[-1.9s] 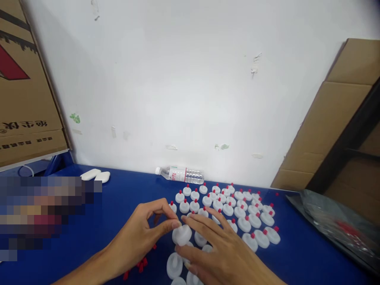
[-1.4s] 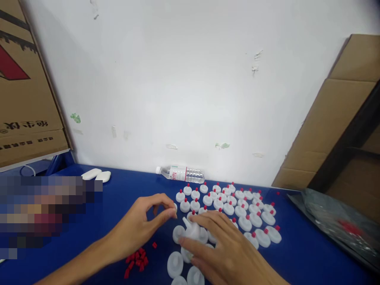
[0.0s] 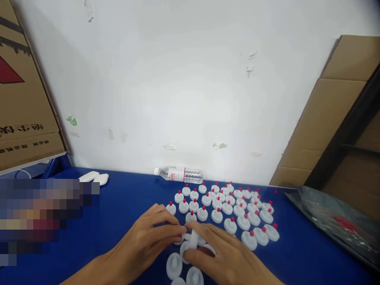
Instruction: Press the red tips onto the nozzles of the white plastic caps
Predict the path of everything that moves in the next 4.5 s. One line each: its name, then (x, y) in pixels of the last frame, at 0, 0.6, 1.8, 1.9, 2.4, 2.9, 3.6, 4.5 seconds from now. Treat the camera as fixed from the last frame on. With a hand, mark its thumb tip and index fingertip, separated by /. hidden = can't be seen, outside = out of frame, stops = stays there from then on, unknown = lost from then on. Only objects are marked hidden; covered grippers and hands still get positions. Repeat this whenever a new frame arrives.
white plastic nozzle cap: (193, 240) (190, 249) (164, 221) stops
small red tip: (183, 236) (178, 241) (163, 214) stops
white plastic nozzle cap: (200, 236) (200, 236) (200, 236) (200, 236) (199, 233) (202, 226) (195, 238) (197, 239)
small red tip: (154, 247) (154, 247) (154, 247) (154, 247) (161, 239) (167, 232) (181, 233) (184, 237)
left hand: (178, 235)/(192, 231) (179, 241)/(175, 262) (162, 218)/(158, 224) (161, 232)/(160, 234) (159, 247)/(158, 249) (168, 228)/(166, 233) (182, 229)/(186, 235) (184, 238)/(188, 236)
right hand: (195, 254)/(188, 255) (193, 255)/(187, 264) (203, 252)/(202, 251) (201, 259)/(199, 251) (199, 262)/(194, 244) (213, 235)/(193, 230) (201, 246)/(194, 237) (202, 246)/(195, 235)

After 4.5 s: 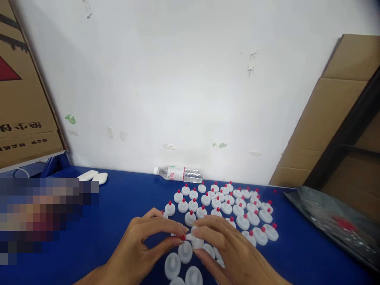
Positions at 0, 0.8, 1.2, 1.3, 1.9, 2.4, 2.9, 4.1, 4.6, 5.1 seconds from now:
white plastic nozzle cap: (196, 239) (191, 250) (190, 252) (190, 249) (193, 233) stops
small red tip: (183, 237) (179, 245) (178, 248) (178, 245) (194, 221) hidden hidden hidden hidden (194, 229)
white plastic nozzle cap: (177, 234) (177, 234) (177, 234) (177, 234) (177, 235) (186, 231) (194, 235) (189, 245) (185, 221) (173, 231)
small red tip: hidden hidden hidden hidden hidden hidden hidden (180, 239) (173, 217) (173, 224)
left hand: (183, 238)/(187, 236) (172, 247)/(184, 245) (170, 250)/(180, 245) (171, 248)/(181, 242) (174, 230)/(185, 232) (179, 227)/(183, 229) (155, 256)/(155, 258) (186, 239)/(185, 247) (179, 218)/(178, 221) (174, 218)/(170, 224)
right hand: (201, 245)/(194, 234) (203, 256)/(191, 258) (198, 259)/(189, 260) (199, 253)/(186, 256) (202, 239)/(189, 228) (190, 257)/(184, 246) (197, 245)/(192, 248) (203, 250)/(194, 262) (205, 234)/(193, 228) (212, 227)/(213, 234)

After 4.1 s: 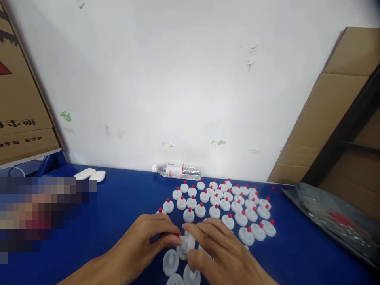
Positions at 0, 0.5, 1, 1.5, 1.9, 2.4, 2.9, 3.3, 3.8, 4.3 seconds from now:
white plastic nozzle cap: (188, 242) (183, 219) (172, 229) stops
small red tip: (178, 237) (171, 214) (171, 221) stops
white plastic nozzle cap: hidden hidden (208, 228) (208, 230) (208, 230) (207, 218) (196, 238) (193, 245) (192, 242) (212, 221)
small red tip: hidden hidden hidden hidden hidden hidden hidden (179, 238) (182, 238) (207, 220)
left hand: (184, 237)/(183, 244) (177, 216)/(177, 219) (172, 216)/(169, 222) outside/(147, 272) (139, 275)/(149, 264) (152, 253)/(153, 251) (174, 237)/(185, 234) (181, 243)/(185, 237) (174, 237)/(180, 237) (149, 243)/(150, 242)
right hand: (201, 248)/(192, 260) (203, 231)/(191, 225) (211, 224)/(212, 231) (206, 229)/(206, 229) (209, 235)/(203, 231) (206, 225)/(202, 214) (194, 253)/(189, 225) (189, 258)/(184, 226) (195, 244)/(186, 229) (209, 219)/(208, 220)

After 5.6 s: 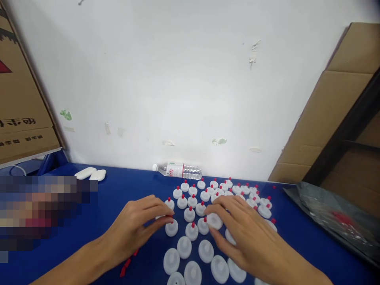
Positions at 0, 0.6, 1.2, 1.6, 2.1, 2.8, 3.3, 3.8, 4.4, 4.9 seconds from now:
white plastic nozzle cap: (214, 221) (198, 244) (194, 249) (190, 250) (229, 212) (218, 229) stops
small red tip: (172, 216) (185, 245) (182, 244) (181, 246) (221, 211) (220, 223) stops
white plastic nozzle cap: (231, 236) (231, 236) (231, 236) (231, 236) (231, 236) (231, 236) (233, 235) (215, 227) (199, 252) (200, 255)
left hand: (170, 216)/(175, 215) (188, 255)/(189, 249) (184, 246)/(186, 249) (181, 247)/(180, 263) (120, 240)/(114, 233) (116, 231)/(112, 231) (158, 201)/(166, 203) (165, 224)/(182, 218) (181, 258)/(193, 253) (181, 264)/(192, 257)
right hand: (214, 226)/(206, 216) (192, 252)/(190, 230) (186, 277)/(186, 238) (184, 263)/(183, 236) (226, 211)/(222, 209) (235, 232)/(230, 220) (240, 242)/(229, 228) (221, 235)/(211, 216) (205, 258)/(196, 236) (203, 267)/(196, 238)

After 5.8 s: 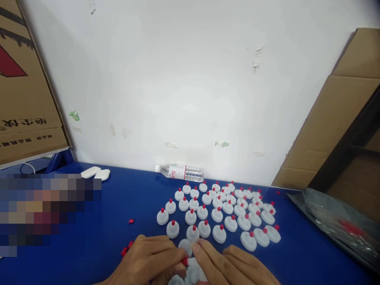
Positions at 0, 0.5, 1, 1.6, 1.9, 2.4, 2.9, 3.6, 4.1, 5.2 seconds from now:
white plastic nozzle cap: hidden hidden (199, 252) (232, 233) (232, 237) (237, 239) stops
small red tip: hidden hidden (186, 252) (229, 225) (233, 228) (240, 232) stops
white plastic nozzle cap: (252, 266) (252, 266) (252, 266) (252, 266) (252, 266) (252, 266) (252, 270) (251, 269) (223, 237) (202, 260)

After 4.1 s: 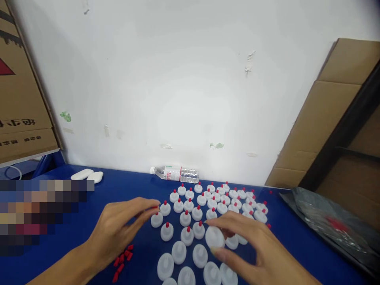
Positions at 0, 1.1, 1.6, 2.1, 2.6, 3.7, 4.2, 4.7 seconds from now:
white plastic nozzle cap: (215, 238) (193, 262) (188, 274) (195, 264) (202, 255) (227, 252) stops
small red tip: hidden hidden (175, 267) (184, 260) (193, 253) hidden (229, 248) (229, 248)
left hand: (154, 212)/(159, 206) (171, 261)/(182, 256) (177, 264)/(179, 269) unknown
right hand: (217, 251)/(209, 223) (193, 280)/(188, 241) (194, 278)/(184, 251) unknown

